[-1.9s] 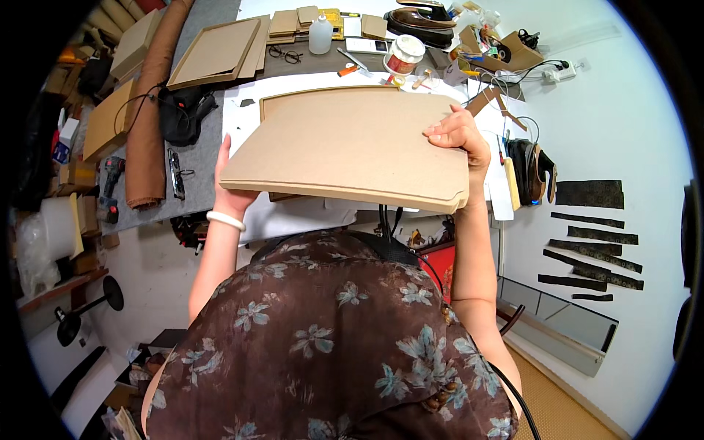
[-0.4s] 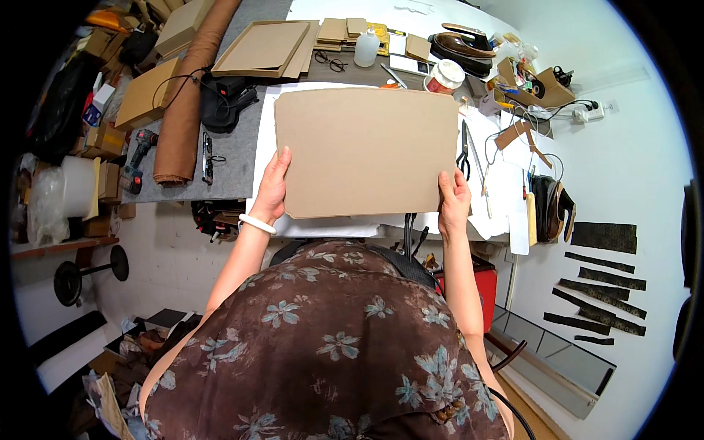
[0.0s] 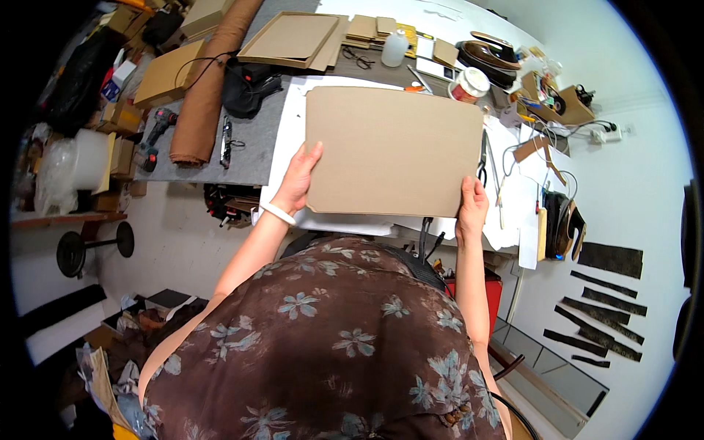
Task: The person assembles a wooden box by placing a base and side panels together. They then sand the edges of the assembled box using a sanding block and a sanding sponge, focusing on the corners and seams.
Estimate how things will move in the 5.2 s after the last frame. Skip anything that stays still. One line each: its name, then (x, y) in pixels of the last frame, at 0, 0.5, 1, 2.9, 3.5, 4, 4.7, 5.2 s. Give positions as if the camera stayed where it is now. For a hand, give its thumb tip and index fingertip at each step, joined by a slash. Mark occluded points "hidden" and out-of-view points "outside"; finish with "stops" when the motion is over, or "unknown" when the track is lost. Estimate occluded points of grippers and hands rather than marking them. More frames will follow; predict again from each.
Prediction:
stack of beige cardboard sheets: (393, 150) (397, 146) (390, 138) (521, 175) (474, 138) (435, 144) (448, 162) (417, 152)
beige cardboard sheet: (290, 37) (290, 37) (290, 37) (290, 37) (290, 37) (290, 37) (296, 36) outside
beige cardboard sheet: (393, 150) (397, 146) (390, 139) (521, 178) (474, 138) (434, 142) (447, 157) (417, 149)
left hand: (319, 143)/(331, 136) (323, 140)/(335, 132) (322, 126)/(333, 123) unknown
right hand: (468, 179)/(462, 173) (469, 176)/(464, 169) (461, 166)/(457, 162) (514, 203)/(508, 185) (509, 190)/(500, 176) (485, 185)/(471, 178) (490, 197)/(478, 191) (476, 175)/(464, 175)

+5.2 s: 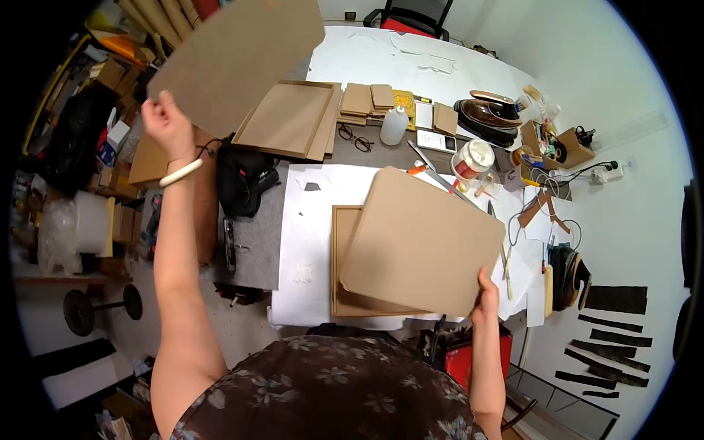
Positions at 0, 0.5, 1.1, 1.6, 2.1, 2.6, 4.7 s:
stack of beige cardboard sheets: (424, 244) (438, 230) (412, 248) (401, 247) (431, 286) hidden (416, 245)
beige cardboard sheet: (236, 60) (299, 192) (290, 254) (215, 243) (362, 256) (402, 262) (421, 255)
beige cardboard sheet: (424, 244) (438, 228) (413, 247) (401, 245) (499, 220) (530, 228) (492, 284)
left hand: (166, 94)/(167, 97) (206, 195)/(216, 195) (215, 233)/(222, 228) (141, 280)/(148, 273) (259, 244)/(269, 241) (333, 226)/(320, 218) (362, 266)/(360, 255)
right hand: (483, 268)/(471, 267) (503, 256)/(489, 255) (469, 251)/(461, 255) (454, 248)/(468, 250) (537, 252)/(533, 255) (544, 277)/(538, 275) (504, 241)/(504, 226)

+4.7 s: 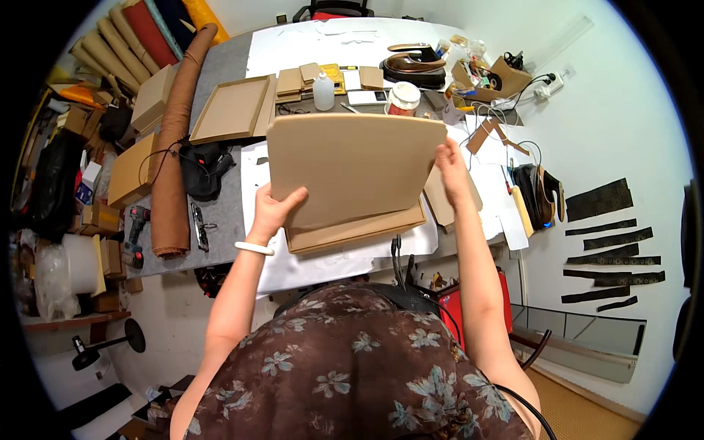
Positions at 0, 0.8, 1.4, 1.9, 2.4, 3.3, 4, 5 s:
stack of beige cardboard sheets: (354, 170) (295, 237) (299, 233) (296, 236) (295, 235) (211, 139) (232, 121) (232, 121)
beige cardboard sheet: (354, 170) (295, 237) hidden hidden hidden hidden hidden hidden
beige cardboard sheet: (445, 196) (458, 171) (308, 228) (301, 235) (298, 235) (211, 139) (232, 121) (232, 121)
brown rectangular box: (357, 232) (357, 232) (357, 232) (357, 232) (357, 232) (357, 232) (357, 232) (350, 193)
left hand: (303, 193)/(301, 186) (252, 263)/(256, 258) (246, 260)/(262, 255) (262, 263)/(268, 258) (264, 263)/(268, 258) (208, 165)/(207, 162) (247, 163)/(248, 162) (295, 237)/(285, 222)
right hand: (440, 148)/(440, 140) (478, 197)/(474, 195) (381, 221)/(381, 220) (377, 230)/(380, 231) (375, 231)/(382, 230) (425, 221)/(434, 216) (438, 217)/(434, 211) (422, 165)/(429, 145)

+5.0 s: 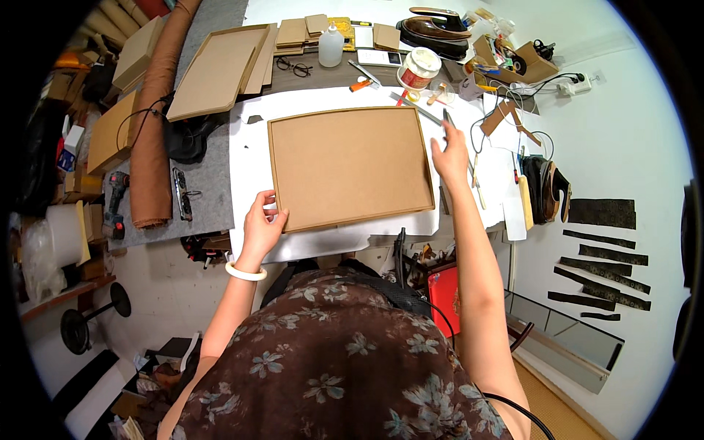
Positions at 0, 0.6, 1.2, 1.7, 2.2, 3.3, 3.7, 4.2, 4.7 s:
left hand: (285, 212)/(275, 193) (277, 213)/(269, 202) (278, 211)/(278, 190) (293, 197)/(281, 188) (292, 193)/(275, 185) (273, 186)/(272, 194) (275, 197)/(269, 190) (287, 198)/(277, 188) (285, 179)/(278, 167)
right hand: (433, 142)/(444, 122) (441, 137)/(445, 131) (421, 193)/(423, 179) (436, 193)/(435, 181) (441, 199)/(437, 189) (444, 197)/(441, 192) (439, 183)/(435, 178) (361, 127)/(349, 118) (453, 138)/(453, 134)

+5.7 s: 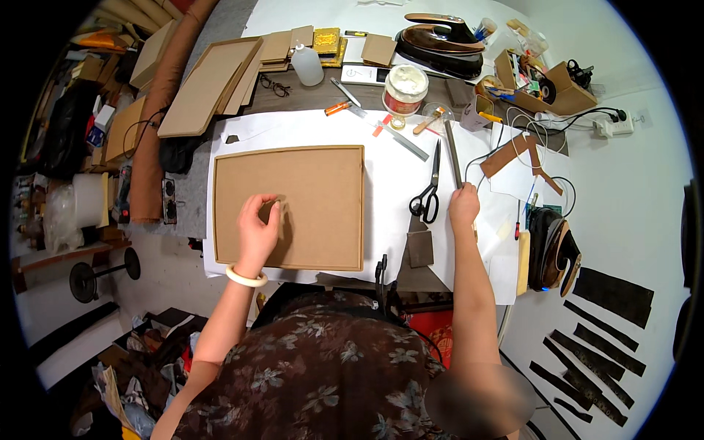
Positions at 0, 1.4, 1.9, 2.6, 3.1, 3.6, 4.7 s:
brown rectangular panel: (290, 207) (290, 207) (290, 207) (290, 207) (290, 207) (290, 207) (275, 206)
steel ruler: (405, 141) (414, 136) (376, 132) (333, 104) (286, 99) (314, 82) (309, 49)
left hand: (276, 205)/(273, 199) (271, 214)/(268, 201) (274, 187)/(269, 168) (284, 175)/(278, 157) (285, 179)/(279, 158) (277, 176)/(268, 157) (277, 169)/(269, 157)
right hand: (462, 190)/(462, 187) (410, 152)/(412, 150) (414, 162)/(419, 161) (304, 133)/(302, 130) (292, 141)/(290, 137) (302, 130)/(304, 127) (296, 106)/(301, 106)

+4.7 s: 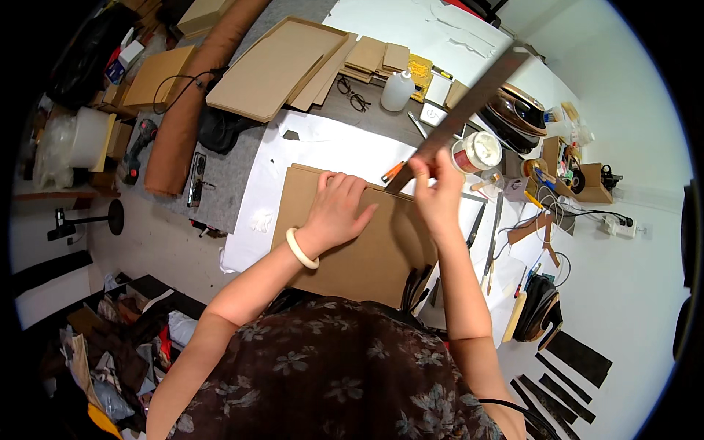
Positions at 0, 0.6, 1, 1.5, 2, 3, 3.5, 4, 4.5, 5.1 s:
brown rectangular panel: (354, 240) (341, 261) (191, 182) (227, 206) (209, 159) (258, 92) stops
brown rectangular box: (354, 236) (354, 236) (354, 236) (354, 236) (354, 236) (354, 236) (354, 237) (355, 237) (354, 237) (318, 203)
steel ruler: (460, 114) (466, 226) (431, 239) (436, 222) stops
left hand: (370, 205)/(365, 190) (288, 258)/(270, 262) (116, 212)/(130, 222) (144, 215)/(156, 228) (168, 195)/(174, 190) (244, 129)/(244, 129) (289, 216)/(273, 217) (289, 217)/(273, 219) (286, 215)/(267, 220) (249, 180)/(233, 185)
right hand: (422, 160)/(427, 162) (459, 261)/(465, 259) (421, 275)/(435, 263) (452, 251)/(455, 244) (441, 259)/(444, 252) (443, 270)/(443, 267) (419, 256)/(435, 262) (420, 256)/(433, 262) (421, 256)/(432, 265) (387, 222)/(397, 229)

